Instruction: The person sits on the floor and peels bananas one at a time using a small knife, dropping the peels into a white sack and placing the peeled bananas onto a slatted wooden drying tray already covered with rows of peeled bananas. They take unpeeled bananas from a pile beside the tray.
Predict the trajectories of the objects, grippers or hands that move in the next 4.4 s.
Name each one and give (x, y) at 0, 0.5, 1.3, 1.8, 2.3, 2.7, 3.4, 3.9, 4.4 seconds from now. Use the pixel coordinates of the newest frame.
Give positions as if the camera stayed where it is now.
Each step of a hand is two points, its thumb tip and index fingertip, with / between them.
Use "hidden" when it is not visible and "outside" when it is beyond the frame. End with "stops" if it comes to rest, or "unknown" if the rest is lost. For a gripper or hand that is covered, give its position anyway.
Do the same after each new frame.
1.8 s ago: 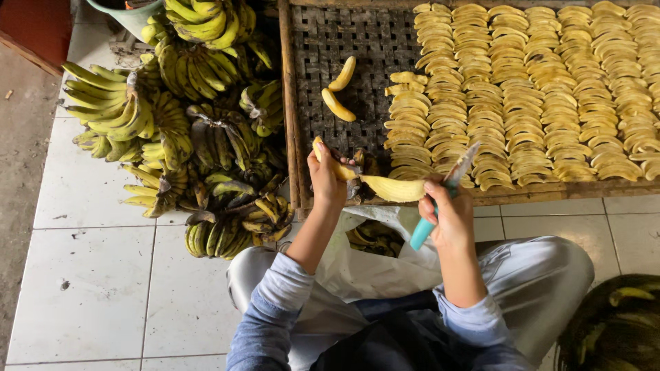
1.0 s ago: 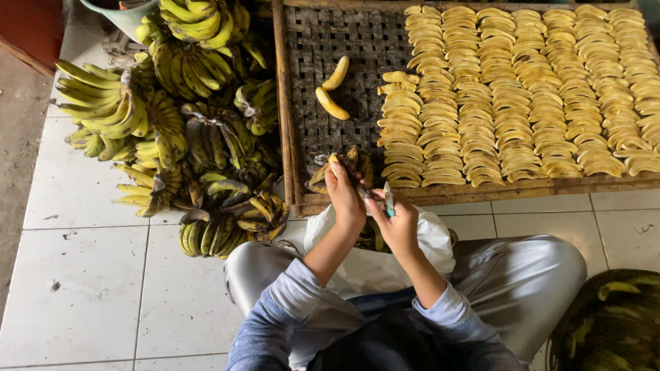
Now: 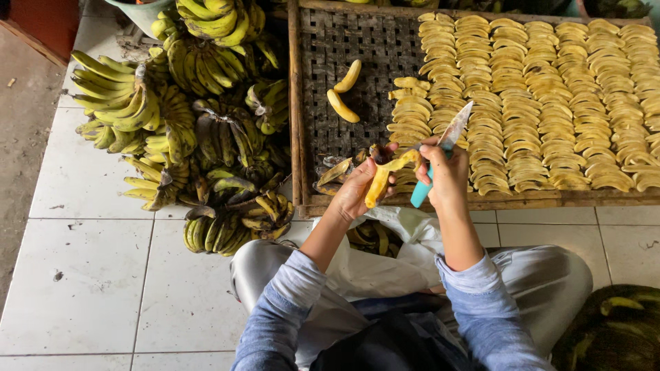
small knife with teal handle: (441, 155) (443, 208) (443, 213) (391, 209) (370, 206) (370, 197) hidden hidden (451, 142)
small ripe banana: (377, 183) (371, 175) (346, 161) (356, 173) (347, 174) (354, 179) (365, 180) (371, 169) (390, 154)
left hand: (370, 158)/(394, 146) (387, 174)/(383, 163) (345, 146)/(345, 136) (348, 152)/(347, 145) (321, 151)/(338, 147) (335, 155)/(350, 154) (354, 160)/(363, 160) (353, 150)/(374, 142) (389, 143)/(398, 132)
right hand: (427, 147)/(424, 145) (422, 215)/(424, 207) (422, 199)/(421, 191) (372, 200)/(371, 202) (373, 212)/(370, 187) (370, 200)/(367, 178) (374, 183)/(372, 164) (382, 164)/(388, 147) (428, 134)/(432, 113)

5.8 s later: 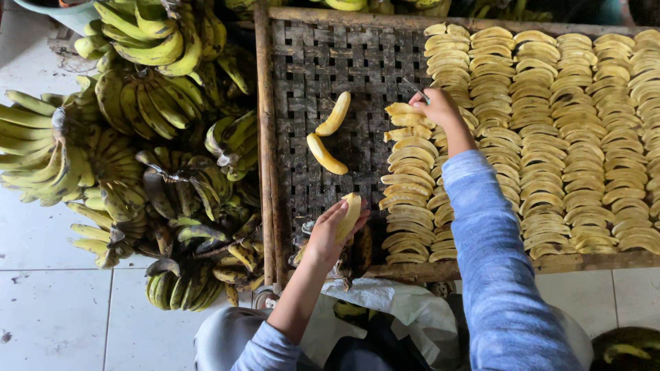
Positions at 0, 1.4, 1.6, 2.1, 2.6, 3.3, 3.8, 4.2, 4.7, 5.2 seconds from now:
small knife with teal handle: (419, 93) (411, 75) (395, 127) (391, 199) (385, 298) (431, 281) (397, 283) (432, 300) (370, 308) (360, 303)
small ripe banana: (349, 217) (402, 98) stops
small ripe banana with dark skin: (362, 247) (362, 247) (362, 247) (361, 258) (382, 352) (413, 294) (398, 288) (420, 306) (331, 331) (270, 322)
dark banana bunch stem with peels: (332, 253) (332, 253) (332, 253) (336, 254) (326, 253) (336, 258) (336, 279) (335, 289) outside outside
left hand: (344, 204)/(358, 199) (325, 205)/(324, 191) (320, 205)/(322, 198) (319, 247)/(316, 236) (361, 291)/(355, 277) (373, 273)/(369, 265) (365, 278)/(366, 269) (363, 278)/(362, 270) (352, 275)/(346, 254) (243, 273)/(277, 247)
right hand: (402, 101)/(402, 96) (409, 80)/(404, 73) (381, 126)/(381, 126) (357, 237)/(372, 227) (376, 292)/(391, 287) (420, 264)/(430, 250) (412, 248)/(405, 251) (444, 258)/(416, 256) (363, 285)/(355, 289) (338, 301)/(346, 283)

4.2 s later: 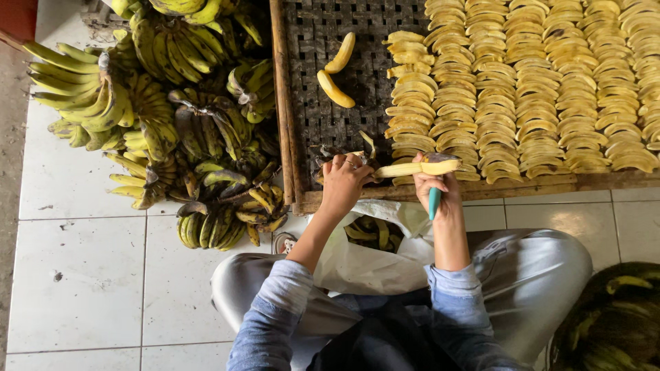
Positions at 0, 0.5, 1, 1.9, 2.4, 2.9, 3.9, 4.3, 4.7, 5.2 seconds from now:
small knife with teal handle: (434, 194) (379, 202) (370, 178) (406, 204) (404, 234) (392, 220) (523, 241) (376, 210) (444, 233) (393, 201)
small ripe banana with dark skin: (421, 167) (347, 164) (299, 157) (323, 185) (339, 193) (348, 192) (371, 216) (347, 190) (350, 191) (346, 188)
left hand: (372, 178)/(371, 171) (362, 157)/(356, 149) (271, 154)/(298, 139) (315, 172)/(312, 156) (310, 165)/(337, 166) (327, 164)/(353, 164) (386, 195)/(387, 150) (325, 152)/(345, 142) (319, 166)/(338, 157) (322, 157)/(333, 144)
right hand: (444, 156)/(418, 155) (372, 181)/(365, 189) (351, 178)/(358, 162) (417, 170)/(411, 172) (384, 240)/(391, 222) (372, 213)/(375, 204) (479, 218)/(471, 211) (386, 237)/(382, 214) (478, 240)/(473, 212) (397, 210)/(386, 184)

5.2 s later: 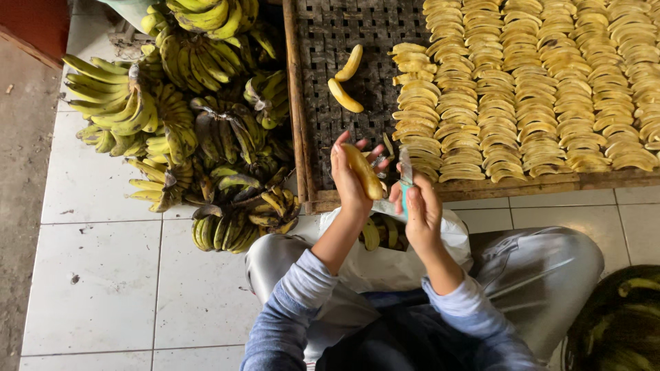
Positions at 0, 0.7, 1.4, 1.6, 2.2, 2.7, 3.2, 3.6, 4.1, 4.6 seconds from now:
small knife with teal handle: (405, 183) (373, 193) (392, 179) (399, 166) (419, 127) (411, 95) (421, 3) outside (400, 3) (380, 80)
small ripe banana with dark skin: (362, 171) (357, 165) (379, 175) (391, 181) (397, 158) (392, 120) (384, 119) (388, 117) (382, 109) (354, 88)
left hand: (337, 151)/(347, 139) (333, 141)/(349, 135) (363, 143)/(380, 143) (376, 147)/(390, 148) (385, 127)/(412, 127) (386, 100)/(410, 98) (377, 107)/(389, 104) (383, 105)/(394, 103) (373, 98)/(380, 101) (328, 94)/(324, 92)
right hand: (410, 191)/(399, 168) (385, 202)/(379, 179) (394, 187)/(390, 161) (407, 189)/(403, 162) (426, 137)/(433, 102) (413, 106)/(402, 95) (411, 9)/(427, 10) outside/(416, 11) (391, 4)/(391, 1) (369, 74)/(372, 99)

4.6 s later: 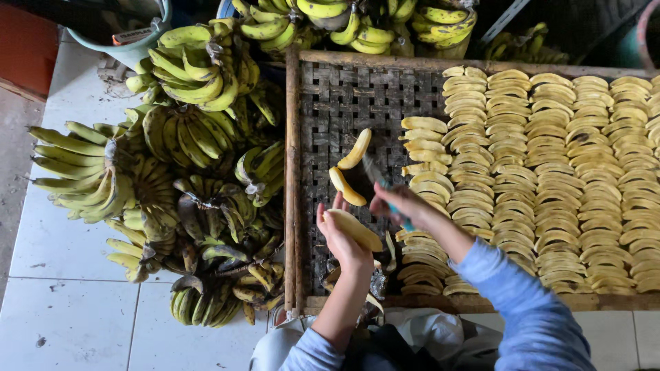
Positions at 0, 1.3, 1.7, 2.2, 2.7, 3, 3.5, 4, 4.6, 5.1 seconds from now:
small knife with teal handle: (387, 193) (443, 93) (423, 105) (359, 130) (357, 146) (336, 203) (320, 207) (326, 180) (321, 247) (331, 239)
small ripe banana with dark skin: (355, 230) (424, 112) stops
peeled banana: (357, 149) (357, 149) (357, 149) (352, 156) (349, 179) (322, 203) (338, 221) (331, 207) (307, 210) (321, 211)
left hand: (325, 213)/(321, 202) (360, 209)/(342, 202) (353, 210)/(337, 203) (336, 211)/(325, 206) (307, 187)/(295, 175) (279, 189)/(296, 163) (258, 212)/(309, 163) (292, 192)/(308, 179) (260, 200)/(270, 189) (276, 192)/(287, 184)
right hand: (375, 187)/(376, 210) (427, 100)/(428, 91) (413, 113)/(426, 110) (343, 135)/(364, 141) (340, 164)/(348, 162) (329, 220)/(333, 179) (322, 221)/(321, 195) (308, 186)/(309, 142) (343, 259)/(328, 230) (339, 245)/(326, 217)

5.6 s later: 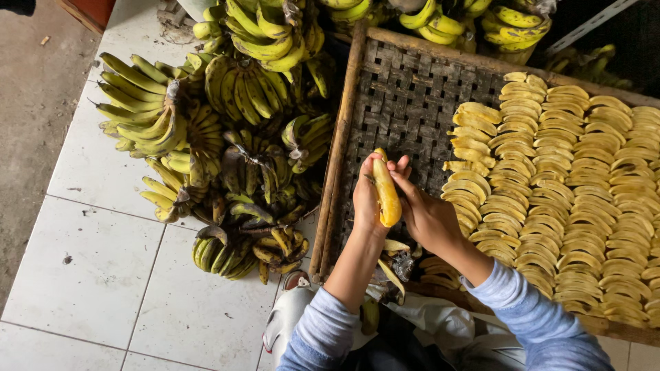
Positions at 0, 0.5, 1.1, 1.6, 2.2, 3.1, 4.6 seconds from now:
small knife with teal handle: (398, 186) (406, 167) (431, 184) (493, 66) (513, 89) (409, 183) (515, 73)
peeled banana: (386, 191) (396, 198) (398, 206) (401, 202) (401, 200) (383, 186) (487, 83)
left hand: (368, 159)/(380, 160) (389, 162)/(412, 149) (391, 170)/(412, 156) (391, 172)/(408, 162) (390, 169)/(408, 160) (356, 165)/(362, 156) (371, 166)/(366, 160)
right hand: (402, 200)/(396, 173) (418, 187)/(420, 157) (430, 197)/(426, 178) (479, 80)/(489, 84) (494, 84)/(504, 81) (397, 185)/(402, 198) (497, 69)/(500, 63)

